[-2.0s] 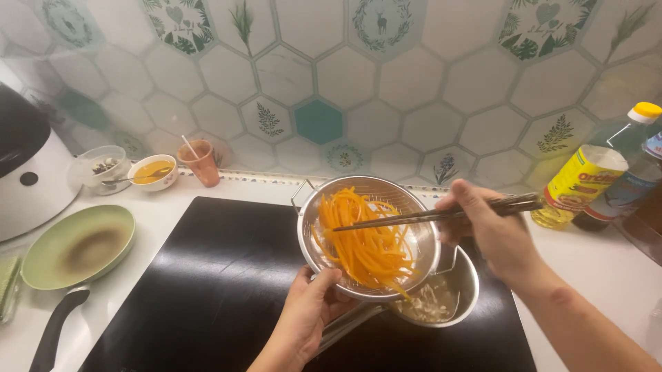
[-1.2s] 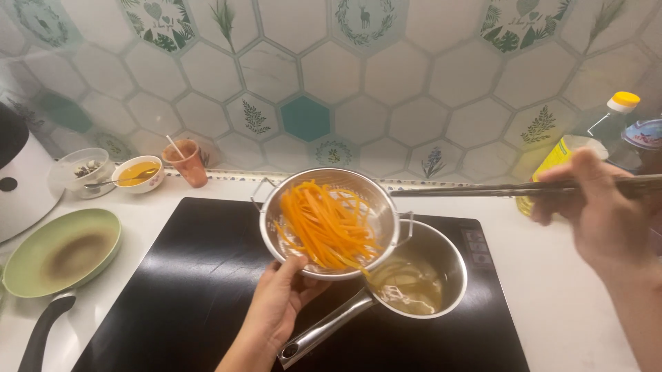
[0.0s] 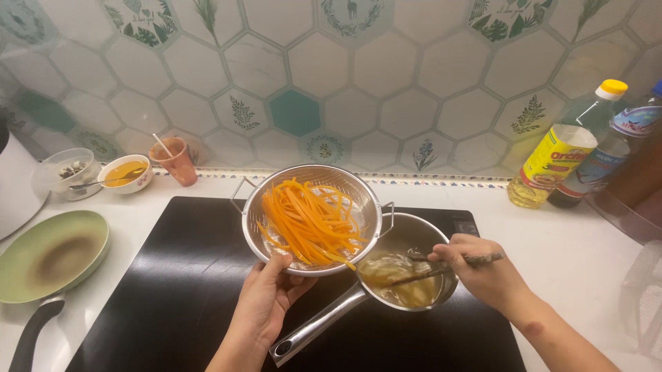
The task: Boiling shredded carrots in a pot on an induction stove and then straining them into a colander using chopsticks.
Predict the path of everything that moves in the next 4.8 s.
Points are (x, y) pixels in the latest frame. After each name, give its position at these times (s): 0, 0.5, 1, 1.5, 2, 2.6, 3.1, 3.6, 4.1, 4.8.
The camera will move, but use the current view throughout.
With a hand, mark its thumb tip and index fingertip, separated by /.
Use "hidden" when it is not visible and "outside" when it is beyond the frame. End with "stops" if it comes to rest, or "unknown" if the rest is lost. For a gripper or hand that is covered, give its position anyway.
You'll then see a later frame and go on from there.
steel colander: (311, 220) (307, 221) (299, 221) (301, 222) (304, 223) (314, 224) (350, 232) (348, 232) (364, 240) (322, 225)
pair of dark chopsticks: (443, 271) (458, 260) (495, 243) (512, 229) (519, 219) (532, 184) (463, 188) (490, 193) (463, 204) (529, 178)
pile of shredded carrots: (306, 222) (303, 223) (295, 224) (298, 224) (301, 224) (310, 227) (343, 232) (342, 233) (358, 240) (317, 223)
small bunch of carrot strips: (401, 287) (393, 286) (407, 256) (417, 232) (419, 221) (417, 181) (369, 214) hidden hidden hidden
left hand: (287, 256)/(291, 252) (284, 258)/(287, 253) (277, 258)/(279, 256) (279, 259)/(280, 256) (281, 258)/(282, 253) (290, 262)/(287, 256) (309, 268)/(311, 253) (310, 267)/(314, 260) (319, 276)/(325, 265) (291, 261)/(293, 255)
right hand: (438, 250)/(433, 257) (479, 222)/(462, 253) (539, 213)/(512, 236) (565, 198)/(535, 222) (576, 190)/(543, 212) (604, 152)/(574, 173) (497, 151)/(470, 181) (522, 158)/(493, 183) (468, 186)/(455, 199) (579, 145)/(538, 168)

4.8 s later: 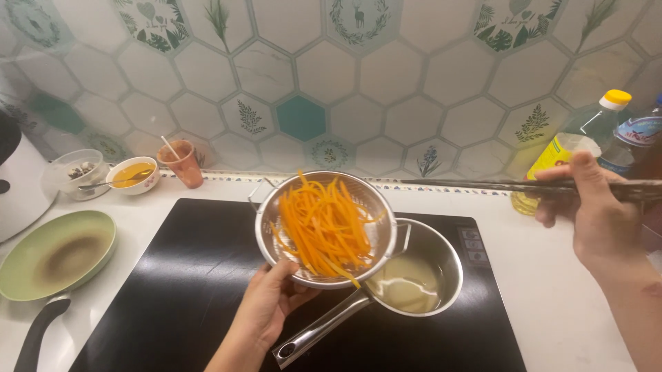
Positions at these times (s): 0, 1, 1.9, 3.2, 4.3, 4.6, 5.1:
steel colander: (326, 229) (316, 229) (321, 233) (315, 230) (357, 240) stops
pair of dark chopsticks: (533, 187) (456, 256) (435, 270) (475, 249) (431, 190) (465, 193) (451, 204)
pile of shredded carrots: (322, 227) (314, 227) (318, 230) (313, 227) (355, 240) stops
left hand: (295, 264)/(297, 259) (289, 264)/(292, 258) (291, 270)/(294, 263) (288, 268)/(288, 262) (318, 272)/(319, 263) stops
right hand: (583, 156)/(542, 177) (456, 235)/(446, 248) (428, 260)/(428, 263) (507, 215)/(480, 243) (447, 165)/(429, 184) (478, 167)/(456, 184) (468, 172)/(445, 200)

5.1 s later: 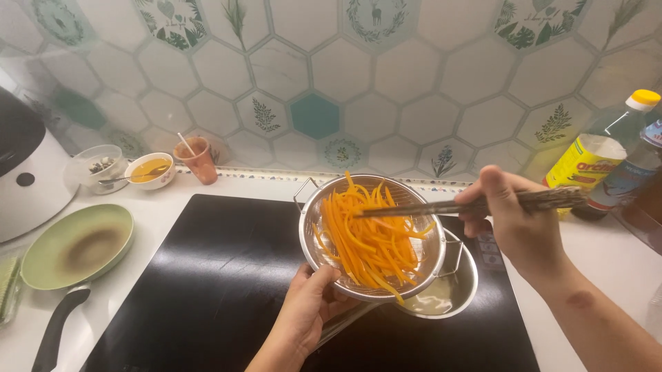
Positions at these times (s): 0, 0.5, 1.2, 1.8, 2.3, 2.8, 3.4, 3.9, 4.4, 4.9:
steel colander: (372, 238) (376, 238) (364, 232) (355, 230) (361, 239) (339, 224) (335, 219) (339, 220) stops
pair of dark chopsticks: (471, 206) (466, 213) (487, 215) (499, 204) (494, 198) (541, 193) (442, 261) (460, 261) (446, 249) (441, 250)
pile of shredded carrots: (369, 236) (373, 236) (358, 229) (350, 228) (358, 236) (337, 220) (335, 215) (338, 217) stops
left hand: (336, 270)/(336, 260) (336, 271)/(337, 259) (332, 264)/(333, 257) (322, 264)/(326, 258) (320, 271)/(322, 259) (310, 262)/(312, 252) (308, 253)/(311, 252) (312, 255)/(314, 252) stops
right hand: (489, 173)/(465, 201) (455, 210)/(446, 211) (475, 191)/(468, 212) (514, 177)/(491, 197) (484, 183)/(476, 192) (590, 158)/(543, 185) (439, 248)/(436, 260) (446, 251)/(448, 258) (437, 232)/(432, 248) (437, 229)/(426, 250)

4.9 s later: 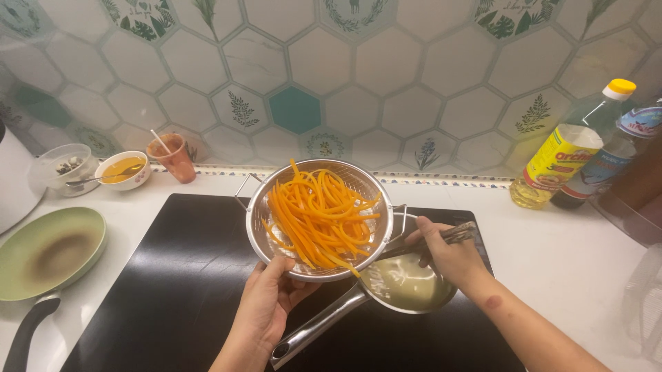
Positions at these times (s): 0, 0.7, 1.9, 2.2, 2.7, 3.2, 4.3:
steel colander: (320, 220) (309, 221) (383, 237) (390, 235) (396, 240) (405, 244) (398, 230)
pair of dark chopsticks: (424, 243) (455, 238) (515, 216) (494, 219) (513, 203) (516, 189) (572, 258)
pile of shredded carrots: (318, 217) (309, 218) (380, 236) (387, 234) (395, 239) (404, 242) (398, 229)
left hand: (291, 258)/(294, 255) (282, 262)/(285, 255) (334, 270)/(339, 258) (342, 267)/(344, 256) (347, 269)/(349, 259) (355, 269)/(356, 257) (345, 259)/(354, 251)
right hand: (420, 222)/(410, 244) (465, 210)/(445, 234) (510, 211)/(496, 209) (498, 210)/(481, 204) (527, 191)/(503, 188) (537, 169)/(506, 177) (568, 245)/(568, 247)

